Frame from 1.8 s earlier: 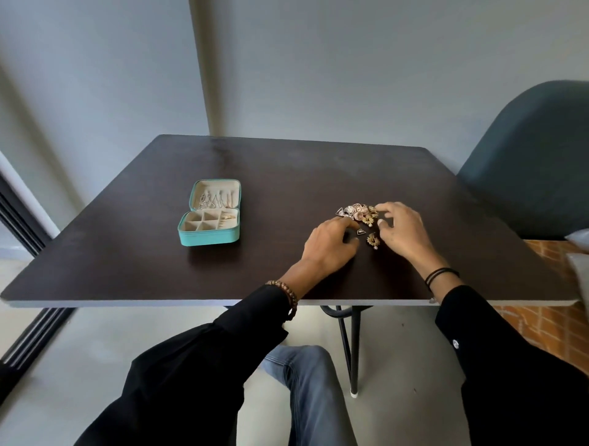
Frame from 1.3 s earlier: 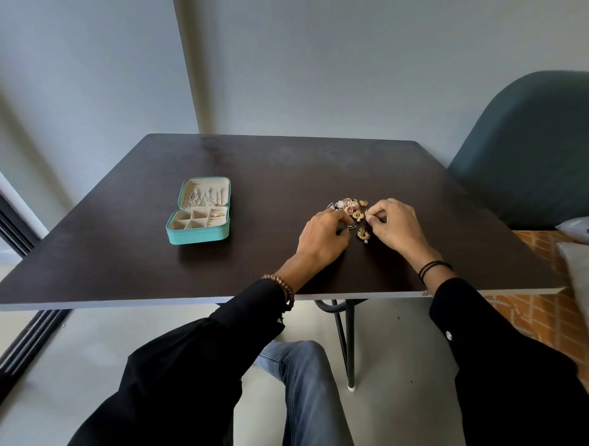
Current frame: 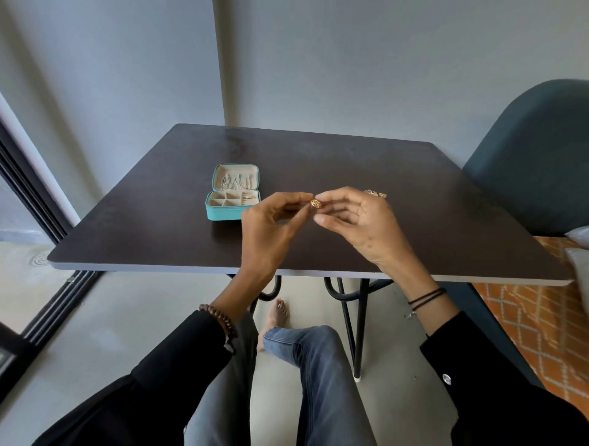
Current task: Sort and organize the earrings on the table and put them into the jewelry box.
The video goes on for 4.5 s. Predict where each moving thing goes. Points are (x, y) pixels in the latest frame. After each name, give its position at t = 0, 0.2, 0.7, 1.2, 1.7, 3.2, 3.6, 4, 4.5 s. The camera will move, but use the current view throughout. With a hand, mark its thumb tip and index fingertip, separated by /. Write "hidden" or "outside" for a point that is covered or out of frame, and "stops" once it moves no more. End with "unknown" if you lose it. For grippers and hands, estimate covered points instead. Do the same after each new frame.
gold ring: (316, 203) (299, 201) (260, 190) (251, 193) (247, 204) (250, 200) stops
gold ring: (382, 195) (382, 195) (382, 195) (382, 195) (382, 195) (382, 195) (382, 195) (385, 198) (391, 204)
left hand: (310, 209)/(308, 197) (292, 209)/(292, 197) (254, 191)/(253, 185) (223, 210)/(223, 204) (224, 214)/(222, 209) (348, 204)/(346, 194) (366, 207)/(366, 198) (361, 202)/(363, 196) (354, 199)/(359, 195)
right hand: (319, 220)/(319, 201) (303, 208)/(302, 195) (266, 193)/(263, 185) (256, 197)/(255, 193) (252, 208)/(247, 203) (365, 195)/(363, 193) (386, 201)/(389, 191) (385, 199)/(384, 201) (393, 203)/(391, 205)

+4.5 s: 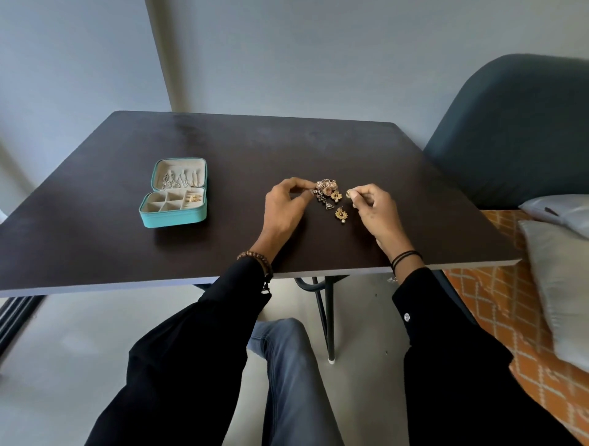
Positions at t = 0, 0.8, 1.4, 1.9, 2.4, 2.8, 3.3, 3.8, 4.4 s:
gold ring: (349, 194) (296, 220) (244, 209) (212, 187) (185, 196) (194, 194) (195, 210) stops
left hand: (309, 192)/(314, 188) (298, 231)/(295, 219) (241, 211)/(239, 200) (205, 197)/(202, 186) (179, 204)/(177, 192) (153, 208)/(153, 195) (151, 216)/(152, 198) (149, 216)/(151, 198) (155, 215)/(154, 201)
right hand: (351, 193)/(349, 194) (305, 223)/(297, 222) (254, 217)/(252, 202) (213, 194)/(217, 181) (187, 206)/(189, 195) (197, 197)/(196, 190) (198, 212)/(194, 204) (202, 211)/(198, 209) (205, 209)/(203, 208)

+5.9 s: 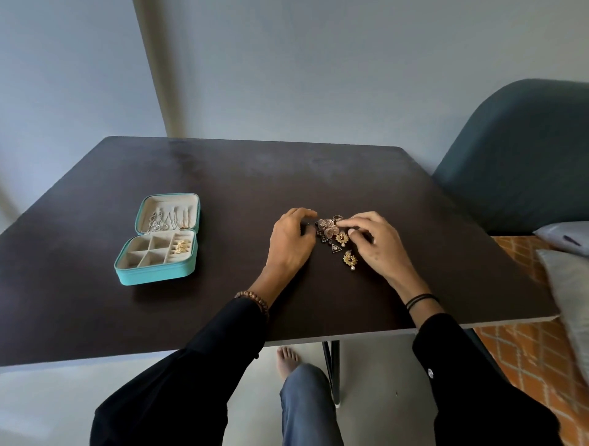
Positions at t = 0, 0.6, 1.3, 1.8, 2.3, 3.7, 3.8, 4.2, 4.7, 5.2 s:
gold ring: (338, 219) (336, 218) (339, 213) (270, 225) (177, 243) (179, 260) (180, 261) (182, 261) (187, 264) (186, 254)
left hand: (309, 225)/(315, 214) (303, 221)/(312, 210) (304, 223)/(319, 207) (264, 229)/(267, 215) (165, 253)/(160, 235) (119, 264)/(124, 243) (119, 263)/(124, 242) (119, 262)/(123, 243) (118, 262)/(123, 244) (135, 258)/(136, 248)
right hand: (352, 230)/(338, 223) (339, 218)/(334, 214) (343, 214)/(339, 215) (274, 226)/(271, 224) (183, 262)/(180, 242) (174, 268)/(169, 257) (174, 267)/(170, 257) (173, 269)/(167, 258) (178, 273)/(177, 269) (174, 272)/(177, 264)

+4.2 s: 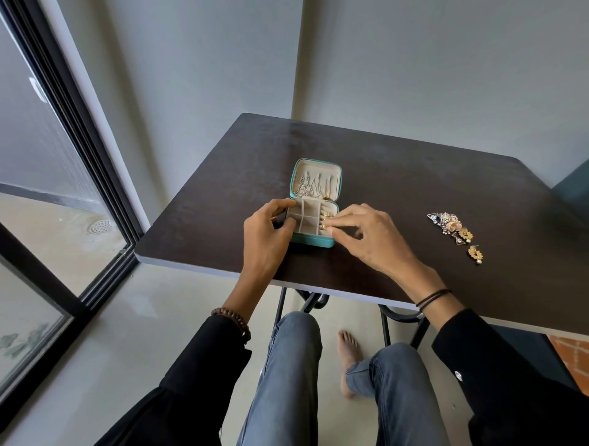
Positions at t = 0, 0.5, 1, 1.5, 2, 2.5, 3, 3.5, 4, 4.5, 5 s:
gold earring with pearl drop: (475, 253) (475, 253) (475, 253) (475, 253) (473, 251) (464, 246) (454, 235) (446, 225) (445, 224) (447, 224) (451, 230)
gold earring with pearl drop: (466, 235) (466, 235) (466, 235) (466, 235) (466, 235) (466, 235) (466, 235) (462, 232) (477, 233) (477, 233) (472, 234)
left hand: (289, 214)/(293, 200) (289, 214)/(292, 201) (309, 213)/(308, 205) (379, 214)/(382, 210) (439, 240)/(446, 236) (466, 243)/(461, 238) (456, 230)/(453, 231) (448, 219)/(451, 215) (448, 219)/(450, 216) (451, 223)/(453, 216) (457, 231)/(461, 223)
right hand: (331, 228)/(324, 219) (336, 232)/(331, 229) (338, 230)/(334, 225) (404, 232)/(402, 224) (467, 249)/(477, 246) (472, 246)/(470, 239) (469, 237)/(468, 233) (459, 232)/(462, 227) (476, 223)/(477, 224) (475, 226)/(480, 226) (474, 229)/(471, 224)

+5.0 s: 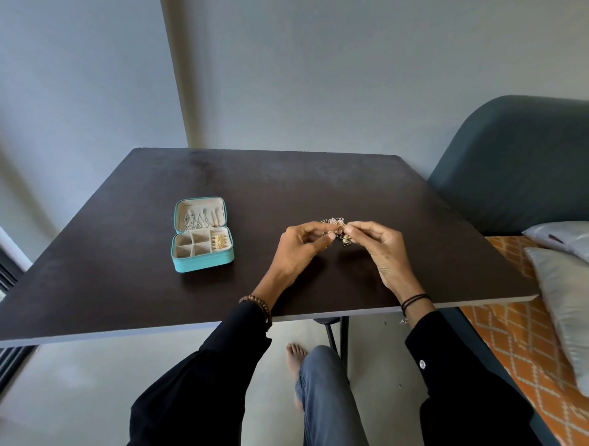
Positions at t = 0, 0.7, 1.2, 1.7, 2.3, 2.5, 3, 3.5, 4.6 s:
gold earring with pearl drop: (332, 235) (311, 237) (303, 257) (303, 257) (303, 258) (305, 259) (305, 240) (282, 200) hidden
gold earring with pearl drop: (347, 235) (322, 239) (301, 228) (309, 231) (320, 237) (318, 239) (319, 233) (295, 202) hidden
left hand: (334, 236)/(337, 227) (310, 231)/(312, 227) (301, 224)/(294, 219) (303, 235)/(299, 232) (309, 256)/(312, 253) (307, 255)/(307, 248) (305, 238)/(309, 233) (281, 192)/(283, 195) (307, 203)/(307, 204)
right hand: (349, 231)/(348, 226) (320, 226)/(322, 226) (303, 224)/(301, 215) (312, 222)/(309, 216) (319, 229)/(318, 221) (317, 233)/(315, 224) (320, 227)/(319, 221) (296, 200)/(294, 194) (320, 206)/(318, 204)

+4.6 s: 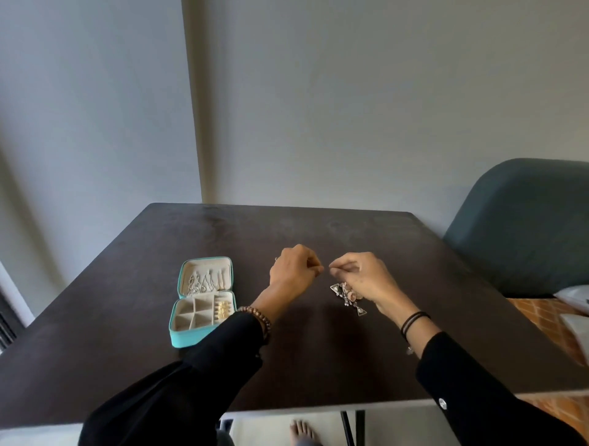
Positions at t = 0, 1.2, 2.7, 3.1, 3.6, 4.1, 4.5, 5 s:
silver triangular earring: (336, 289) (336, 289) (338, 313) (315, 315) (298, 295) (285, 278) stops
silver triangular earring: (361, 311) (354, 300) (348, 317) (343, 335) (313, 306) (291, 275) (290, 277) (290, 280)
left hand: (318, 266)/(318, 267) (323, 294)/(338, 282) (338, 318)/(339, 311) (304, 295)/(321, 303) (299, 296)/(293, 288) (278, 273)/(280, 269) (271, 271)/(273, 269) (295, 301)/(304, 295)
right hand: (332, 271)/(329, 268) (358, 297)/(361, 299) (347, 321)/(350, 316) (352, 306)/(337, 318) (315, 301)/(315, 291) (293, 275)/(292, 272) (296, 273)/(292, 273) (322, 291)/(321, 286)

